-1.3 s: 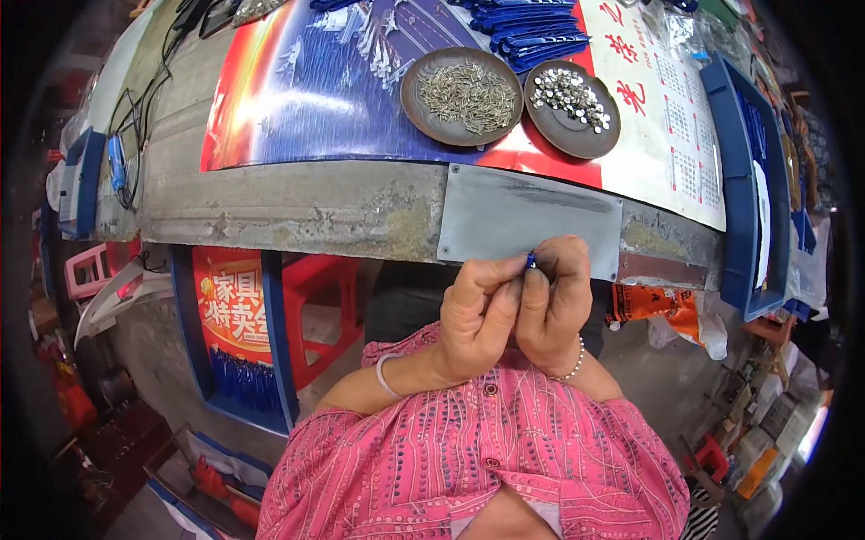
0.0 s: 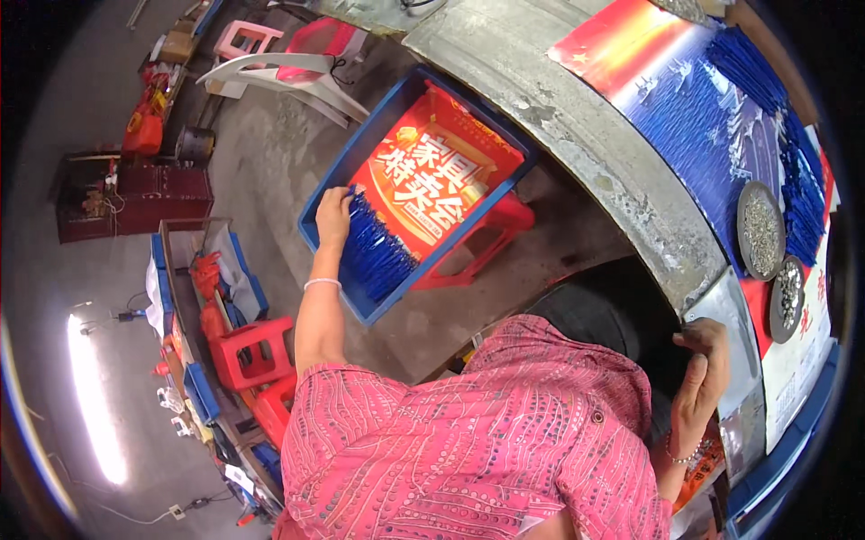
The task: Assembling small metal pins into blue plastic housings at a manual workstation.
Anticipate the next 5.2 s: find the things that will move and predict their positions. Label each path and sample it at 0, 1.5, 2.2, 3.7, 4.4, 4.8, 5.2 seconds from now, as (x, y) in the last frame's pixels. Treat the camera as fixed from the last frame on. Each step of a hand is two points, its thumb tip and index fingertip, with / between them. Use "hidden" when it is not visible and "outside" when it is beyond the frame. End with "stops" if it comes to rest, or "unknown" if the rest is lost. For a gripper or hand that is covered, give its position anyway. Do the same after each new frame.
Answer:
blue plastic housing: hidden hidden (766, 93) (690, 312) (720, 360) (732, 375) (730, 380)
left hand: (348, 196)/(347, 191) (755, 98)/(763, 87) (766, 95)/(767, 85) (687, 324)/(690, 307) (713, 357)/(728, 357) (718, 362)/(737, 366) (716, 364)/(738, 366)
right hand: (704, 350)/(692, 338) (742, 403)/(742, 398) (737, 392)/(742, 394) (760, 232)/(763, 233) (770, 339)/(766, 334) (749, 375)/(740, 380) (744, 381)/(739, 383)

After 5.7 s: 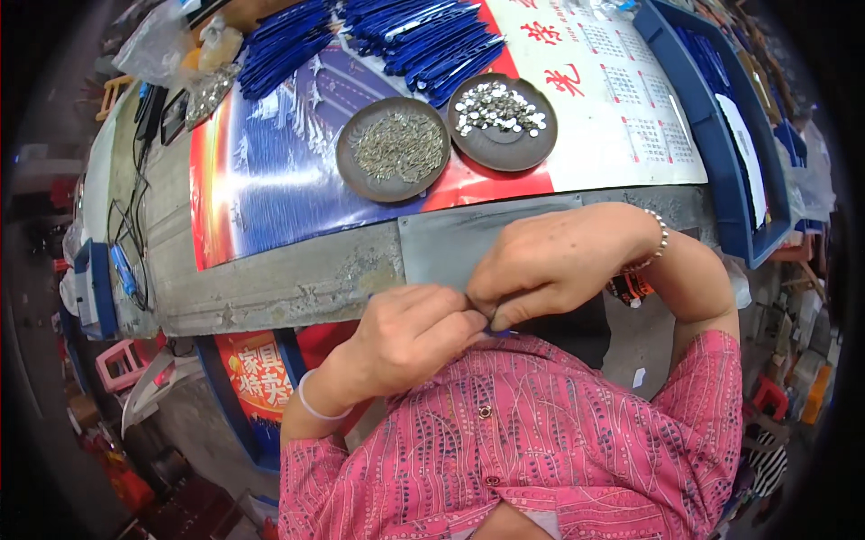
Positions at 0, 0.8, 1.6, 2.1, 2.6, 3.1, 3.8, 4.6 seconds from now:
blue plastic housing: (495, 332) (465, 288) (450, 289) (450, 290) (464, 285) (447, 291) (456, 292) (457, 274)
left hand: (473, 336)/(470, 322) (453, 295)/(463, 277) (448, 302)/(447, 283) (449, 300)/(451, 282) (462, 297)/(463, 280) (448, 303)/(447, 284) (457, 302)/(453, 285) (458, 289)/(454, 268)
right hand: (501, 326)/(508, 302) (548, 246)/(550, 222) (518, 159)/(520, 154) (511, 184)/(519, 174) (509, 194)/(494, 181) (511, 206)/(514, 197) (522, 157)/(527, 149) (511, 275)/(512, 260)

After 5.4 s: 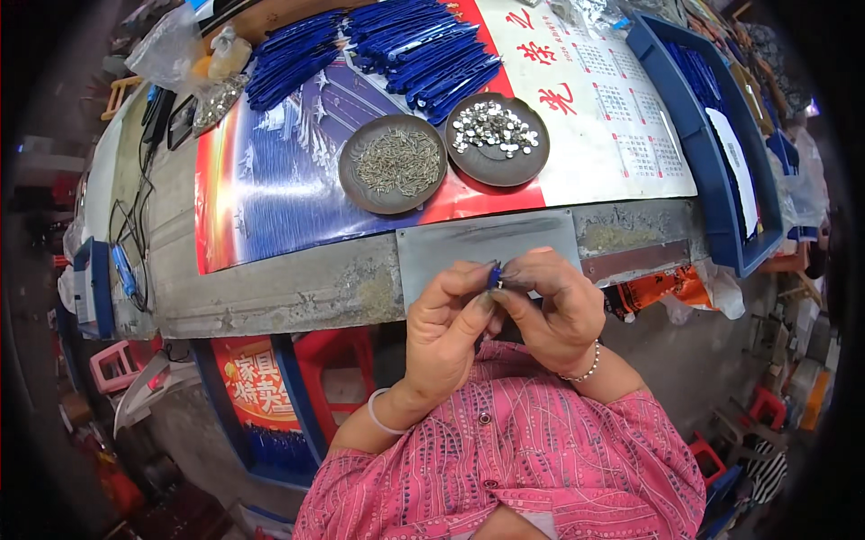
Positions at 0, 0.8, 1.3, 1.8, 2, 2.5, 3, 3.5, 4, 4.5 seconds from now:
blue plastic housing: (495, 277) (504, 299) (494, 292) (488, 306) (476, 303) (484, 289) (504, 288) (537, 228) (480, 234) (530, 275)
small metal pin: (500, 266) (498, 276) (497, 282) (493, 282) (491, 282) (488, 281) (513, 279) (546, 229) (492, 234) (545, 265)
left hand: (488, 304)/(485, 277) (497, 327)/(496, 308) (487, 322)/(486, 300) (478, 331)/(470, 316) (468, 331)/(452, 318) (472, 319)/(458, 308) (491, 302)/(498, 283) (515, 234)/(532, 223) (466, 246)/(482, 230) (508, 288)/(519, 265)
right hand: (496, 289)/(515, 278) (494, 309)/(512, 299) (485, 302)/(495, 296) (498, 277)/(558, 213) (478, 293)/(545, 211) (470, 310)/(493, 303) (594, 248)/(592, 264) (595, 250)/(599, 253) (586, 248)/(593, 246) (556, 254)/(558, 255)

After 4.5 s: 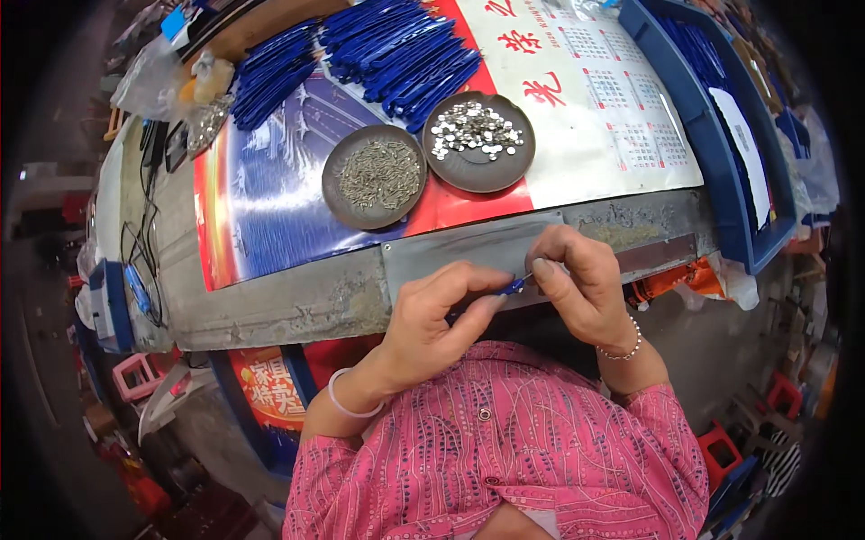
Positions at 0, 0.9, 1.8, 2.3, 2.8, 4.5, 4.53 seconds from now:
blue plastic housing: (511, 288) (503, 272) (505, 275) (513, 287) (529, 230) (491, 295) (491, 293)
small metal pin: (527, 277) (514, 254) (510, 265) (521, 278) (540, 229) hidden hidden
left hand: (490, 301)/(500, 277) (490, 304)/(497, 273) (491, 304)/(494, 275) (493, 306)/(505, 287) (511, 241)/(522, 226) (484, 322)/(478, 292) (487, 322)/(479, 293)
right hand: (536, 266)/(540, 265) (493, 281)/(508, 280) (503, 276)/(510, 269) (578, 244)/(558, 278) (602, 248)/(595, 256) (487, 297)/(502, 295) (488, 295)/(502, 294)

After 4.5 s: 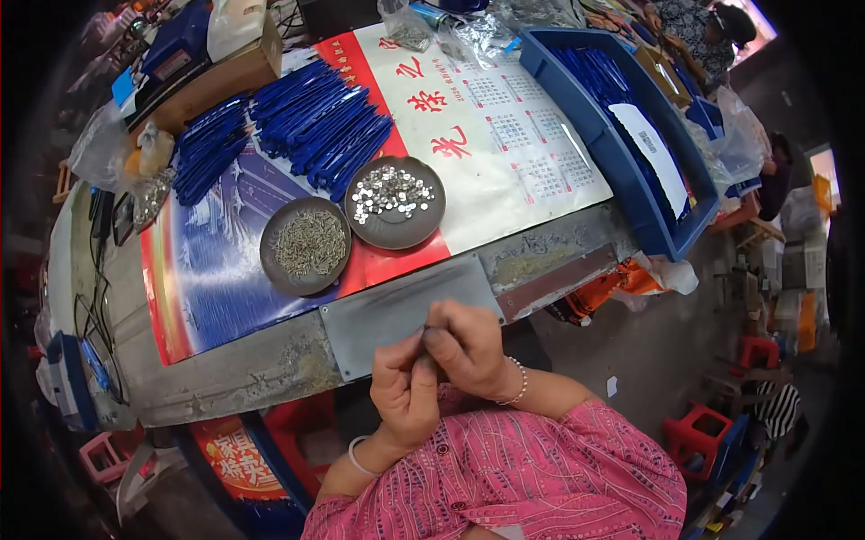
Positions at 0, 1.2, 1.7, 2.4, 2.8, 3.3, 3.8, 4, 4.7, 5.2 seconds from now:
blue plastic housing: (424, 335) (416, 333) (415, 336) (418, 345) (414, 343) (413, 335) (313, 395) (286, 410) (254, 506) hidden
left hand: (426, 362)/(415, 337) (415, 359)/(408, 336) (408, 359)/(399, 339) (415, 366)/(403, 347) (411, 364)/(402, 347) (408, 357)/(399, 342) (390, 380)/(375, 364) (293, 423)/(282, 409) (254, 507)/(250, 504) (220, 357)/(215, 341)
right hand: (421, 337)/(435, 334) (418, 337)/(426, 329) (419, 331)/(421, 333) (411, 354)/(424, 340) (423, 335)/(421, 337) (414, 341)/(418, 334) (406, 300)/(404, 317) (385, 327)/(369, 324) (376, 371)/(377, 361) (440, 316)/(436, 313)

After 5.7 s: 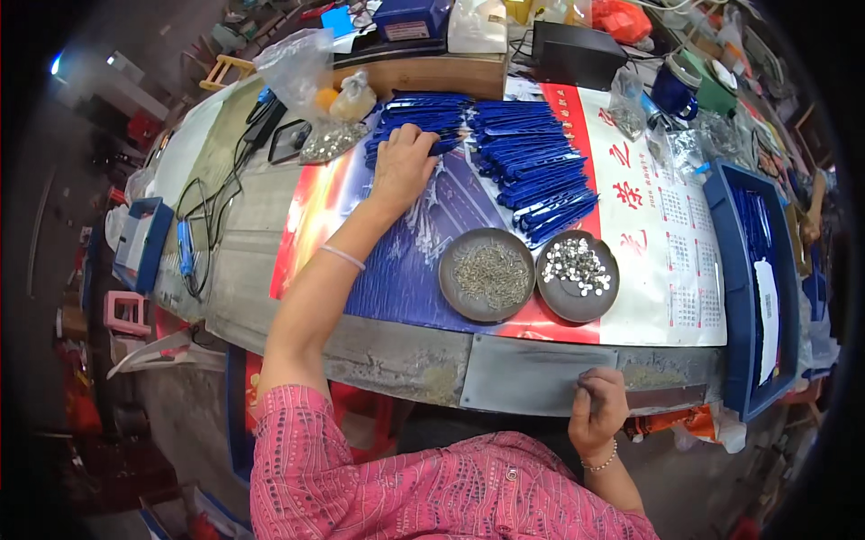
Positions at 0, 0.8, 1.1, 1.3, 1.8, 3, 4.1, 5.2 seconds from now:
blue plastic housing: hidden (391, 192) (404, 333) (421, 384) (440, 391) (505, 429) (507, 395) (499, 359)
small metal pin: hidden hidden hidden hidden hidden (502, 418) (526, 395) (505, 348)
left hand: (436, 159)/(436, 138) (394, 207)/(385, 197) (402, 346)/(401, 329) (421, 391)/(420, 381) (441, 399)/(439, 389) (492, 433)/(491, 423) (489, 398)/(504, 386) (496, 384)/(494, 353)
right hand: (584, 385)/(586, 382) (571, 378)/(577, 368) (522, 294)/(522, 283) (498, 273)/(493, 265) (494, 263)/(498, 251) (507, 426)/(514, 409) (554, 379)/(555, 349) (550, 387)/(553, 379)

